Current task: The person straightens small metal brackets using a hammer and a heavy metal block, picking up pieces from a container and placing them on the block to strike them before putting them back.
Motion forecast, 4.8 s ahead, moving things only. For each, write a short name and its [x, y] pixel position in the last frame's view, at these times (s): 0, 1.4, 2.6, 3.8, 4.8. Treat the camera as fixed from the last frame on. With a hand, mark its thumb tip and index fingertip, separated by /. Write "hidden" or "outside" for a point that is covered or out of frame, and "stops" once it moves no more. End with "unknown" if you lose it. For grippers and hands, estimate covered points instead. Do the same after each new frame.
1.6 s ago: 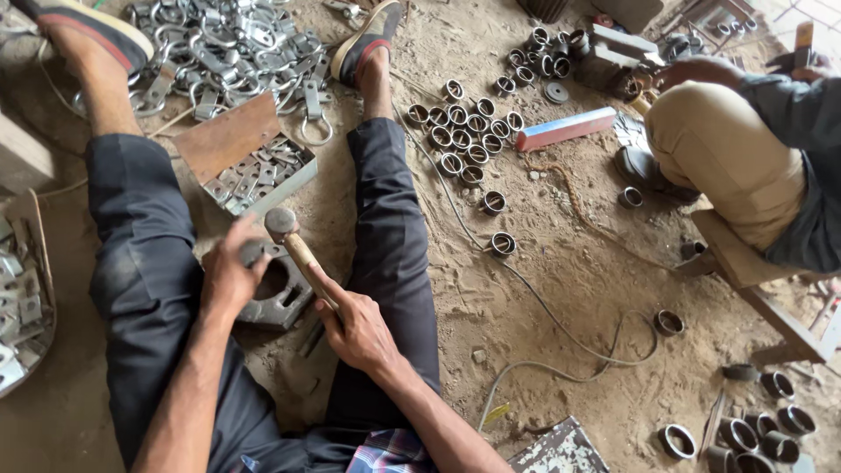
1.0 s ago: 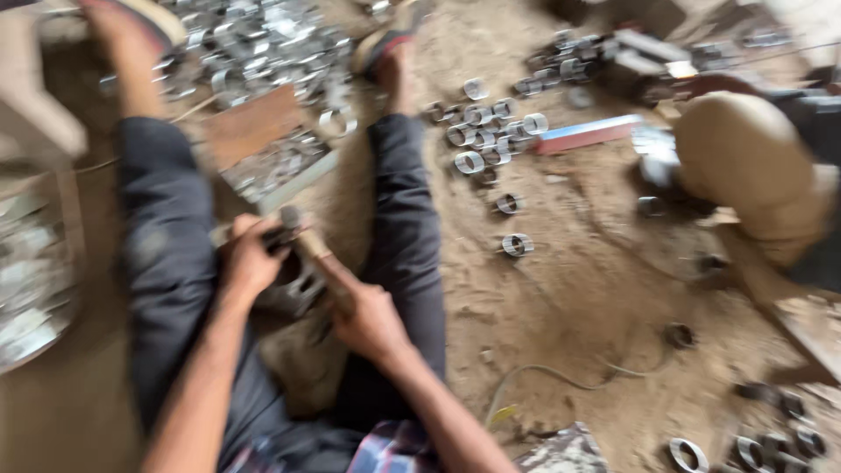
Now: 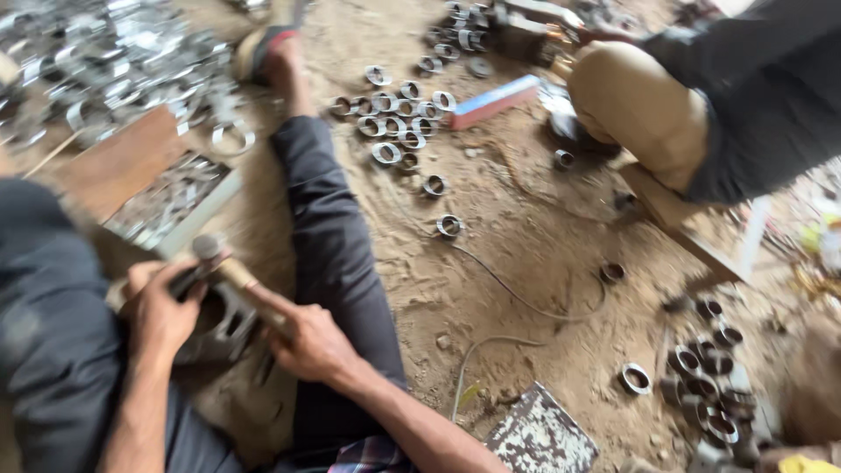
wooden-handled hammer: [240, 277] [234, 287] [206, 290] stops
short dark metal punch: [187, 279] [177, 279] [171, 271] stops
left hand: [204, 286]/[192, 267] [174, 281]/[182, 266] [161, 280]/[157, 260] stops
right hand: [268, 333]/[249, 279] [264, 333]/[253, 283] [242, 332]/[220, 284] stops

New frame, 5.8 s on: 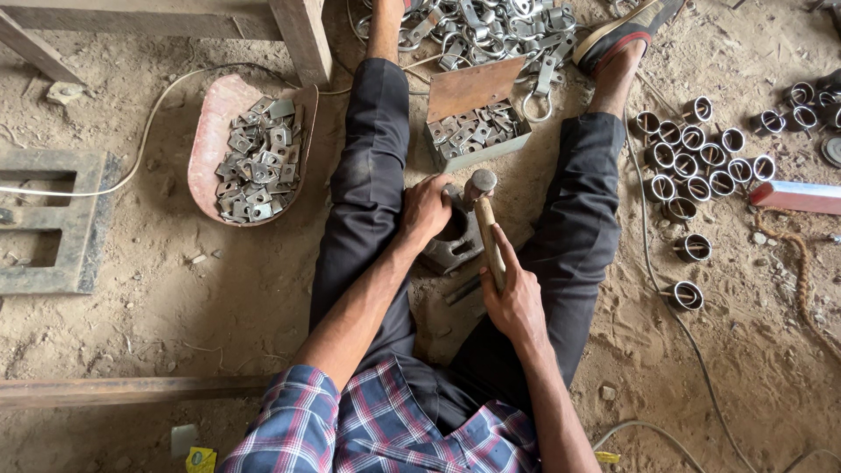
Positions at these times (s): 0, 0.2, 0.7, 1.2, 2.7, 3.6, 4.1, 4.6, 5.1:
left hand: [445, 195]/[449, 180] [445, 195]/[450, 180] [445, 195]/[449, 180] [445, 195]/[449, 178] [439, 196]/[445, 184] [434, 196]/[443, 177] [428, 194]/[434, 167] [430, 202]/[439, 173] [431, 204]/[444, 182]

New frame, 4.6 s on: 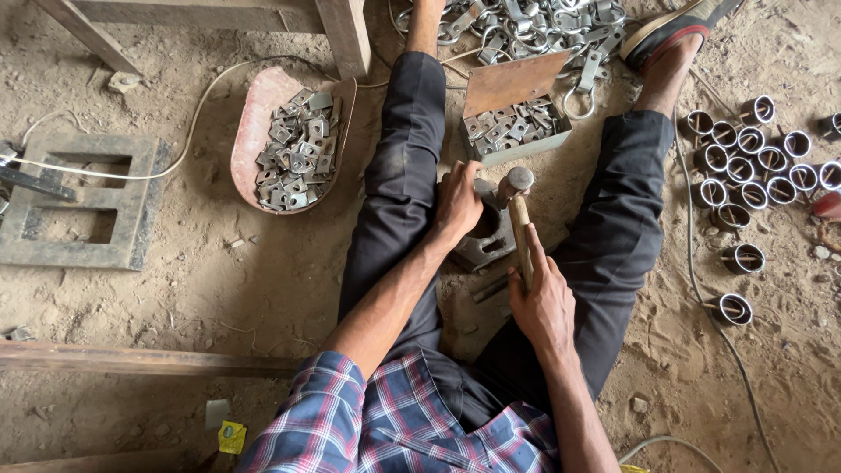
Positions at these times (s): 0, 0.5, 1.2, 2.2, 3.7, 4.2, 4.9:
wooden-handled hammer: [520, 222] [520, 222] [542, 215] [519, 225] [526, 218] [525, 223] [519, 221]
left hand: [468, 197]/[478, 168] [469, 200]/[482, 177] [470, 192]/[483, 177] [478, 199]/[492, 180] [484, 200]/[492, 174] [477, 197]/[493, 171] [470, 198]/[487, 157]
right hand: [512, 271]/[536, 225] [511, 271]/[534, 224] [530, 261]/[552, 224] [518, 272]/[529, 223] stops

